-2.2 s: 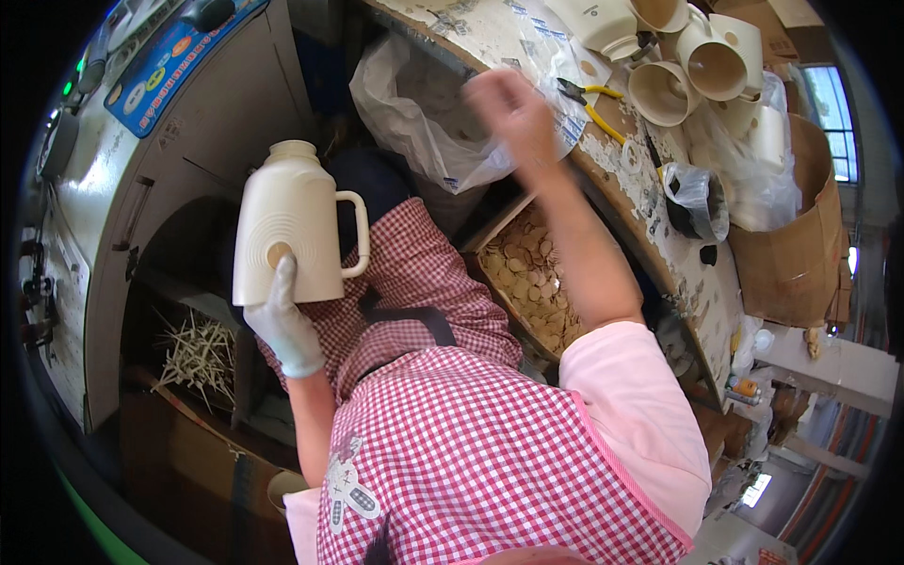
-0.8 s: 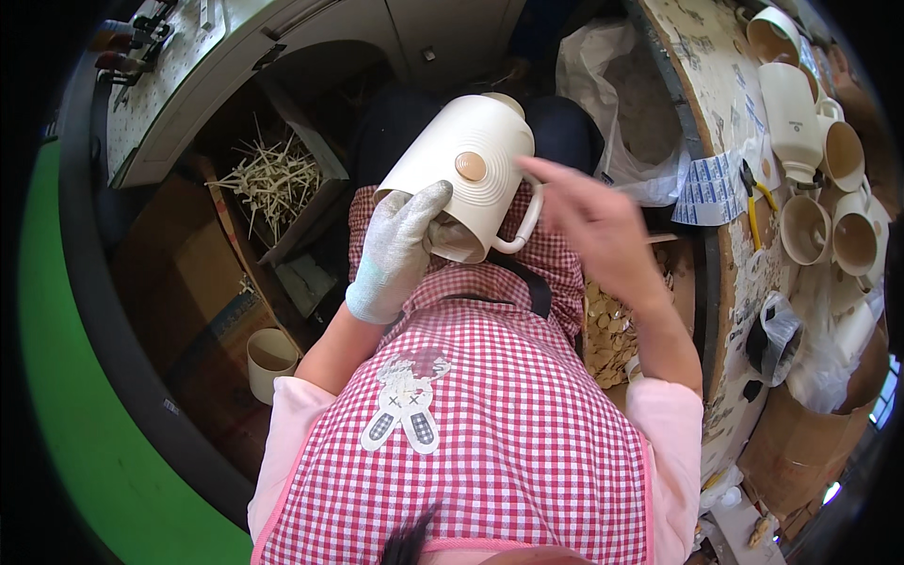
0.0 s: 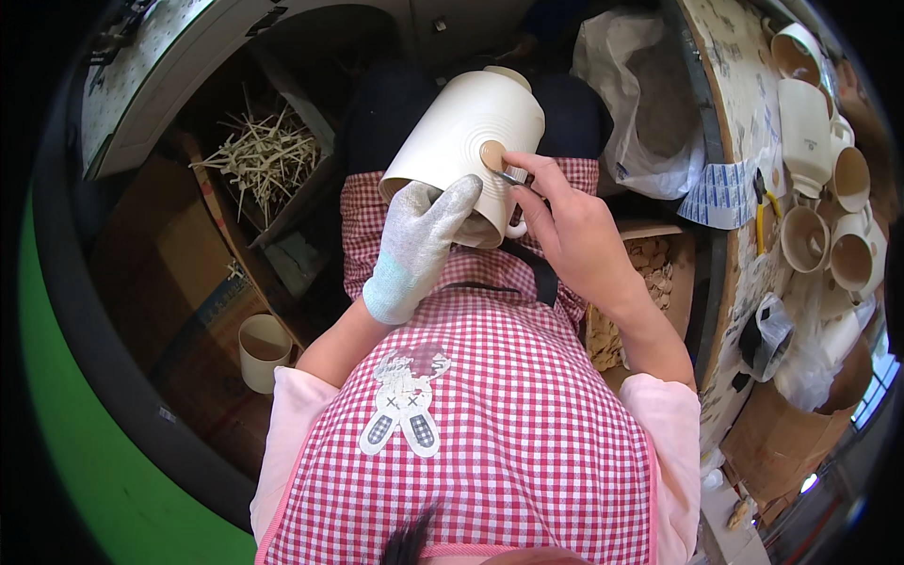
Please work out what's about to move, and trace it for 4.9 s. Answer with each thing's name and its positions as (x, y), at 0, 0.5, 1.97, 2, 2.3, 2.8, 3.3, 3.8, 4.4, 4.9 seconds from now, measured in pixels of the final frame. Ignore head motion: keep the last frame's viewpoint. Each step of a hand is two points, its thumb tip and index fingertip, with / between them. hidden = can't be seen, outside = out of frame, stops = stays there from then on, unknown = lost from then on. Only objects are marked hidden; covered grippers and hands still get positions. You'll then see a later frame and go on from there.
cream plastic jug shell: (466, 153) (468, 150) (457, 144) (463, 144) (507, 160) (588, 138) hidden hidden hidden hidden
yellow-handled trimming knife: (511, 179) (516, 177) (508, 186) (516, 190) (627, 199) (783, 142) (761, 206) (774, 235) stops
left hand: (468, 173)/(474, 178) (474, 175)/(479, 176) (483, 196)/(481, 207) (479, 195)/(478, 200) (454, 200)/(451, 169) (430, 94)/(425, 57) unknown
right hand: (518, 197)/(518, 171) (521, 194)/(520, 164) (500, 198)/(515, 175) (507, 201)/(516, 176) (642, 103)/(615, 97) (751, 141)/(699, 103) (771, 205)/(783, 210) (686, 114)/(683, 98) (621, 151)/(611, 133) (567, 184)/(563, 169)

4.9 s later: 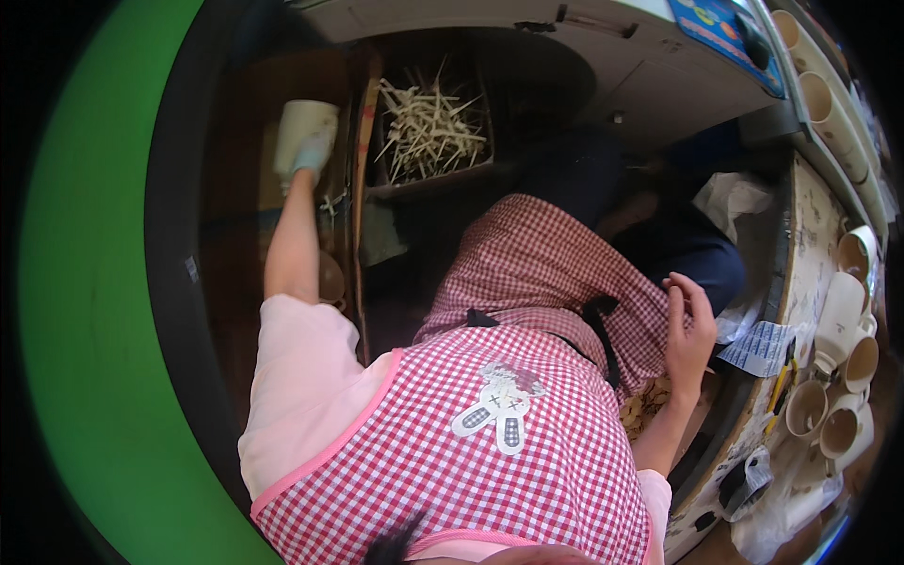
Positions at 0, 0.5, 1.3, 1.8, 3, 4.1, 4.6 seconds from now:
cream plastic jug shell: (304, 138) (594, 227) (613, 173) (602, 200) (565, 189) (405, 66) (571, 157)
yellow-handled trimming knife: (786, 394) (786, 394) (786, 394) (785, 399) (604, 205) (810, 365) (793, 380)
cream plastic sprue: hidden (591, 117) (511, 118) (561, 167) (587, 248) hidden hidden
left hand: (329, 128)/(319, 136) (568, 246)/(585, 209) (542, 151)/(529, 117) (564, 202)/(560, 176) (584, 258)/(592, 230) (332, 48)/(274, 23) (493, 90)/(435, 47)
right hand: (676, 289)/(676, 276) (660, 193)/(589, 178) (769, 406)/(777, 402) (772, 397)/(781, 398) (599, 224)/(616, 227) (803, 369)/(802, 378) (720, 240)/(722, 234)

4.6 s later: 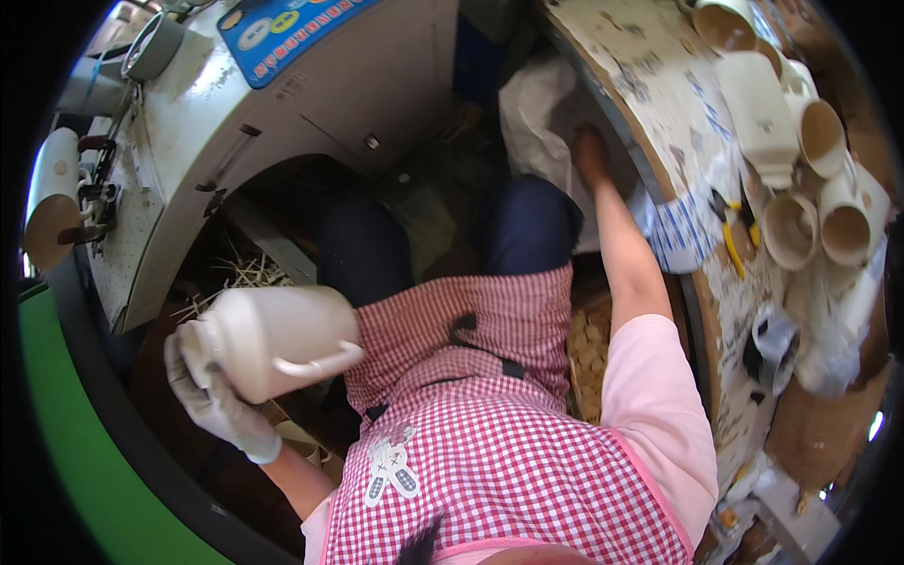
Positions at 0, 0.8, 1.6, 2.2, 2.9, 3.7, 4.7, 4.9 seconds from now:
cream plastic jug shell: (275, 339) (292, 341) (314, 371) (311, 351) (375, 236) (668, 22) stops
left hand: (204, 361)/(174, 338) (331, 362)/(203, 317) (383, 394)/(259, 367) (400, 391)/(317, 347) (341, 315)/(350, 272) outside outside outside
right hand: (577, 132)/(575, 124) (609, 168)/(619, 167) (365, 410)/(320, 403) (390, 423)/(383, 394) outside/(496, 8) (726, 1)/(716, 6) outside outside

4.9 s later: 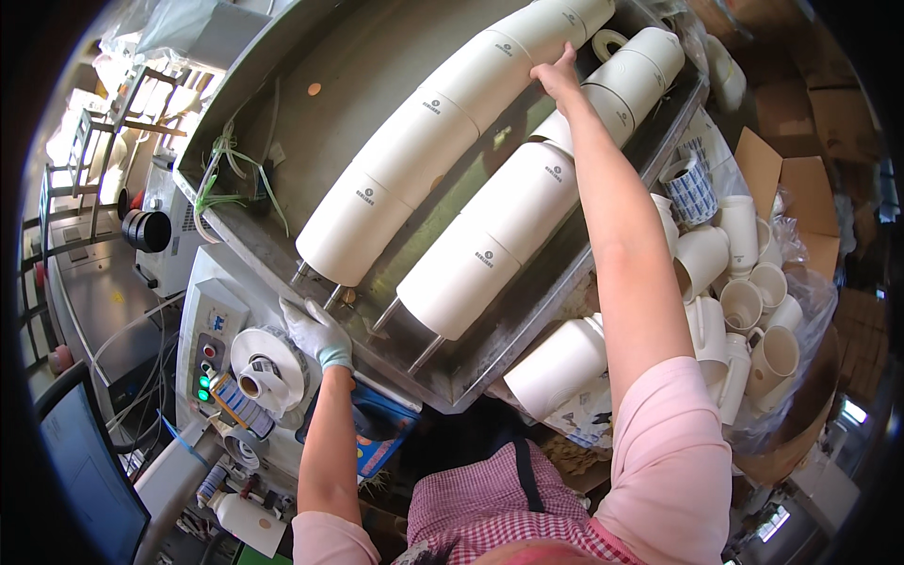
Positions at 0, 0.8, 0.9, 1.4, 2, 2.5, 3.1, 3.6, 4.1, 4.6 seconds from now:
cream plastic jug shell: (540, 35) (531, 25) (536, 28) (604, 42) (753, 293) (745, 269) stops
cream plastic jug shell: (588, 10) (588, 10) (588, 10) (588, 10) (588, 10) (585, 47) (680, 73) (800, 313) (758, 341) (758, 341)
nested stack of cream jug shells: (417, 148) (417, 148) (417, 148) (417, 148) (417, 148) (417, 148) (417, 148) (417, 148) (417, 148) (459, 98)
right hand: (531, 70)/(568, 47) (496, 23)/(569, 32) (494, 22)/(568, 26) (601, 54)/(594, 46) (745, 312)/(756, 308) (611, 7)/(592, 8) (739, 82)/(727, 68) (804, 346)/(808, 345) (435, 321)/(442, 268) (424, 170)/(403, 146)

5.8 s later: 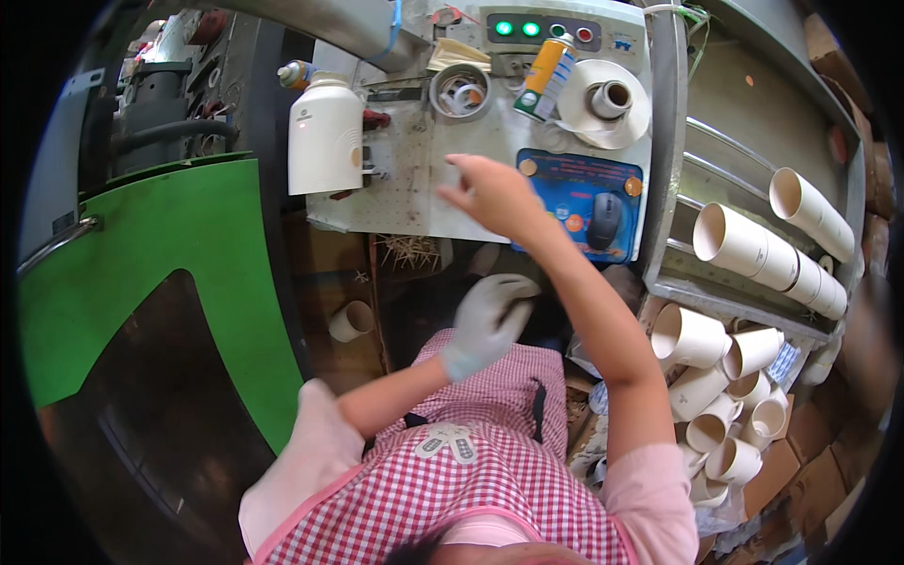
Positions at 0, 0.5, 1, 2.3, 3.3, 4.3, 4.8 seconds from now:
cream plastic jug shell: (325, 138) (351, 131) (760, 172) (728, 180) hidden hidden hidden
cream plastic jug shell: (688, 336) (688, 336) (688, 336) (688, 336) (688, 336) (497, 289) (509, 290)
left hand: (528, 306)/(534, 286) (325, 553)/(317, 554) (579, 503)/(597, 493) (408, 306)/(406, 295) (437, 314)/(442, 308) (460, 343)/(474, 333) (473, 347)/(487, 335)
right hand: (442, 189)/(457, 154) (399, 166)/(415, 124) (743, 190)/(755, 199) (554, 345)/(558, 353) (651, 390)/(666, 385) (579, 388)/(583, 386) (550, 387)/(551, 381)

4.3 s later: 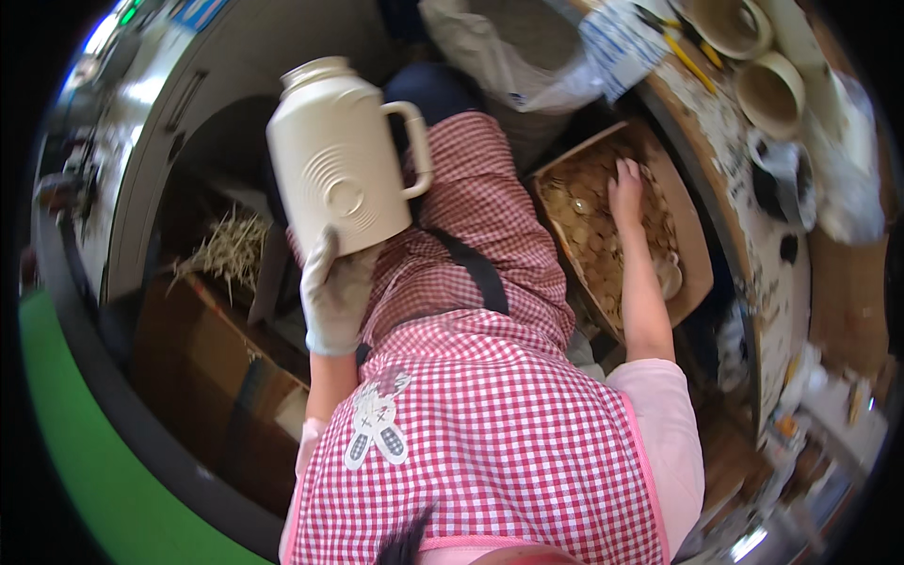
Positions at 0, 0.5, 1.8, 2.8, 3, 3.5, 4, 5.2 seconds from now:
cream plastic jug shell: (336, 160) (363, 155) (379, 153) (341, 136) (352, 155) (370, 170) (373, 169) (389, 103)
yellow-handled trimming knife: (701, 44) (701, 44) (701, 44) (688, 33) (701, 45) (334, 178) (331, 179) (368, 66)
small tan round disc: hidden (548, 157) (370, 199) (310, 152) (324, 156) (328, 165) (329, 165) (306, 197)
left hand: (317, 242)/(330, 208) (336, 220)/(351, 189) (353, 212)/(338, 186) (299, 167)/(306, 148) (305, 178)/(316, 154) (309, 192)/(318, 166) (309, 193)/(317, 168) (260, 207)/(281, 184)
right hand: (614, 174)/(615, 168) (556, 160)/(549, 159) (369, 183)/(407, 172) (697, 41)/(694, 30) (701, 19)/(686, 18) (377, 194)/(329, 167) (384, 191)/(322, 164) (356, 28)/(376, 20)

